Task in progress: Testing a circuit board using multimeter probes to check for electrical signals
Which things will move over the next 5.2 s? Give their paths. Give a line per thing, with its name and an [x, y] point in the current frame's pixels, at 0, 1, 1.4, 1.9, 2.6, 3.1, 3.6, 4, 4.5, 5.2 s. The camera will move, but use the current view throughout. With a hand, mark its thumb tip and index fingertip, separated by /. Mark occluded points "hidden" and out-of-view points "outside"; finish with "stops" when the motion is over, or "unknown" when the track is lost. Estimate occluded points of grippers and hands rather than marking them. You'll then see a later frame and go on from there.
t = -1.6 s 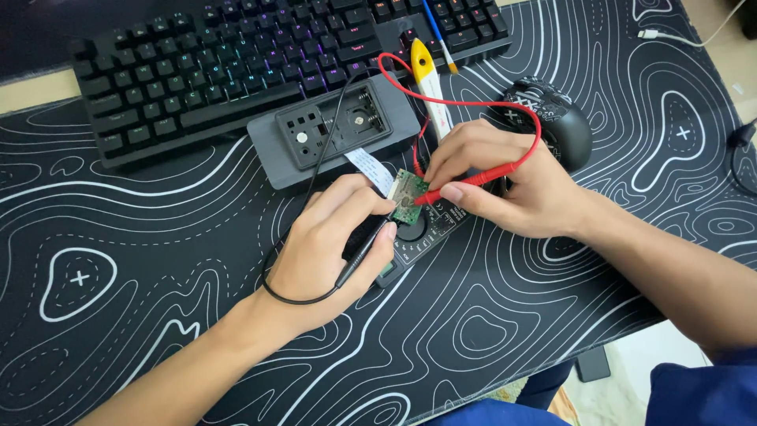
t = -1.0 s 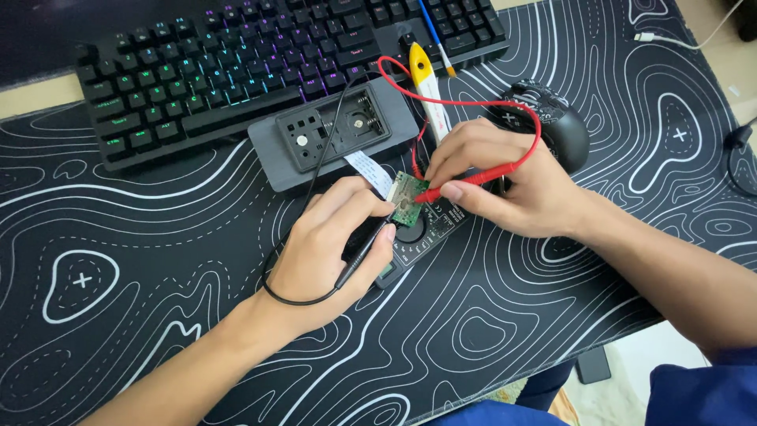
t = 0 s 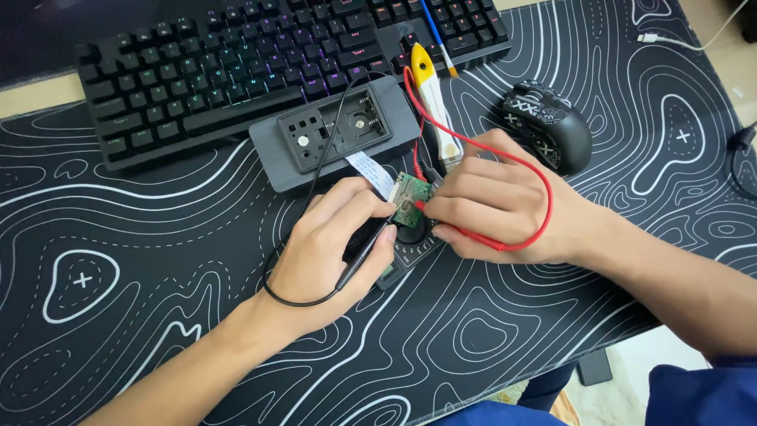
red multimeter probe: [459, 227] [467, 212] [468, 212] [466, 211] [466, 210] [470, 197] [470, 193] [472, 186] [469, 198] [474, 189]
right hand: [434, 226]/[432, 213] [443, 215]/[430, 212] [442, 216]/[429, 212] [443, 215]/[427, 211] [442, 214]/[427, 210] [448, 203]/[431, 196] [447, 198]/[433, 193] [449, 190]/[439, 185] [444, 201]/[430, 194] [446, 192]/[435, 187]

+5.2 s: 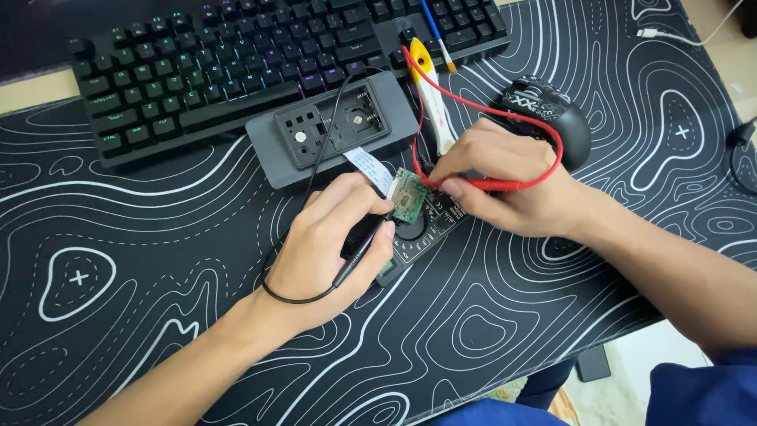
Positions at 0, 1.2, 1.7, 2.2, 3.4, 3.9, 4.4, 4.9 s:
red multimeter probe: [472, 185] [467, 182] [470, 178] [470, 175] [472, 151] [466, 176] [456, 195] [457, 182]
right hand: [444, 187]/[433, 183] [444, 188]/[432, 183] [447, 181]/[433, 178] [447, 176]/[434, 175] [452, 150]/[438, 147] [443, 178]/[429, 175] [430, 203]/[416, 195] [433, 190]/[424, 184]

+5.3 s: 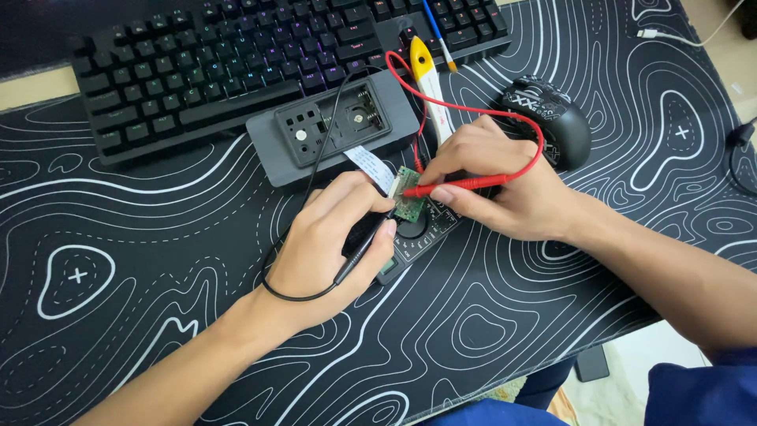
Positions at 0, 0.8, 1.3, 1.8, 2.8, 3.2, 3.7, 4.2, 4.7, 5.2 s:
red multimeter probe: [455, 186] [459, 180] [457, 189] [460, 184] [463, 166] [468, 174] stops
right hand: [434, 195]/[423, 186] [435, 188]/[425, 181] [432, 197]/[424, 191] [434, 190]/[424, 185] [439, 167]/[430, 169] [446, 178]/[432, 170] [450, 179]/[436, 176] [450, 171]/[436, 167] stops

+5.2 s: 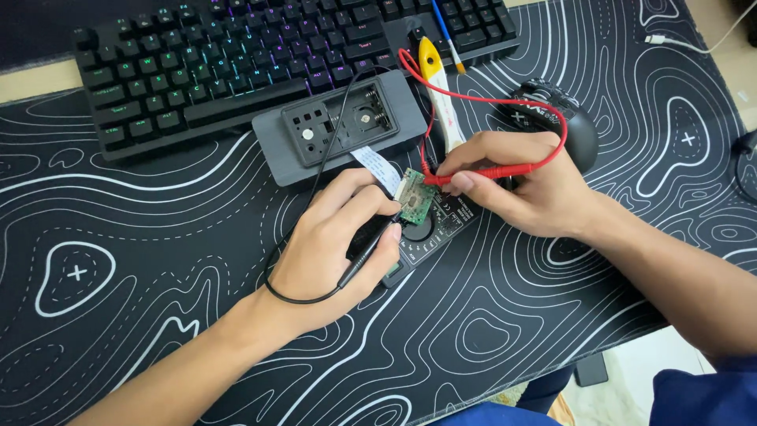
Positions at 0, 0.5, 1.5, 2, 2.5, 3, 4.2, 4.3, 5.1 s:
red multimeter probe: [477, 175] [475, 180] [509, 109] [510, 106] [507, 105] [507, 105] [507, 111] [507, 111] [478, 177]
right hand: [455, 178]/[441, 172] [453, 184]/[437, 177] [487, 107]/[491, 105] [490, 103]/[491, 106] [489, 103]/[488, 103] [489, 104]/[488, 103] [487, 109]/[485, 108] [486, 110]/[485, 109] [451, 181]/[440, 176]

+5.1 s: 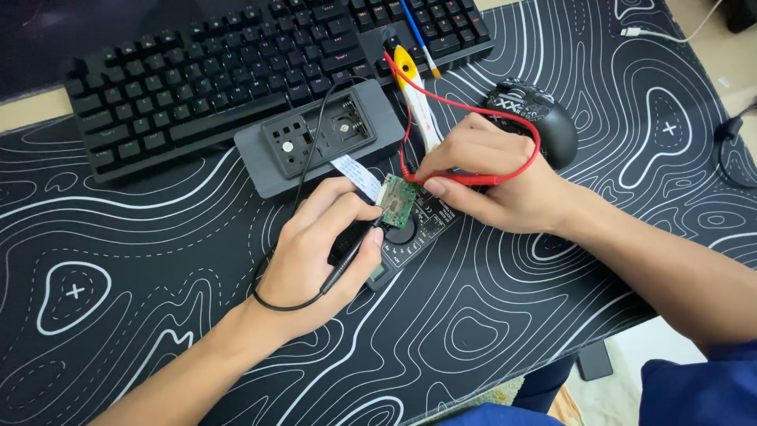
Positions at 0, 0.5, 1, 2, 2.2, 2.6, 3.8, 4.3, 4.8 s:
red multimeter probe: [454, 180] [452, 183] [447, 158] [446, 182] [445, 185] [448, 180] stops
right hand: [428, 185]/[419, 180] [423, 199]/[414, 187] [422, 171]/[410, 164] [422, 197]/[407, 183] [422, 200]/[405, 187] [423, 194]/[408, 181] stops

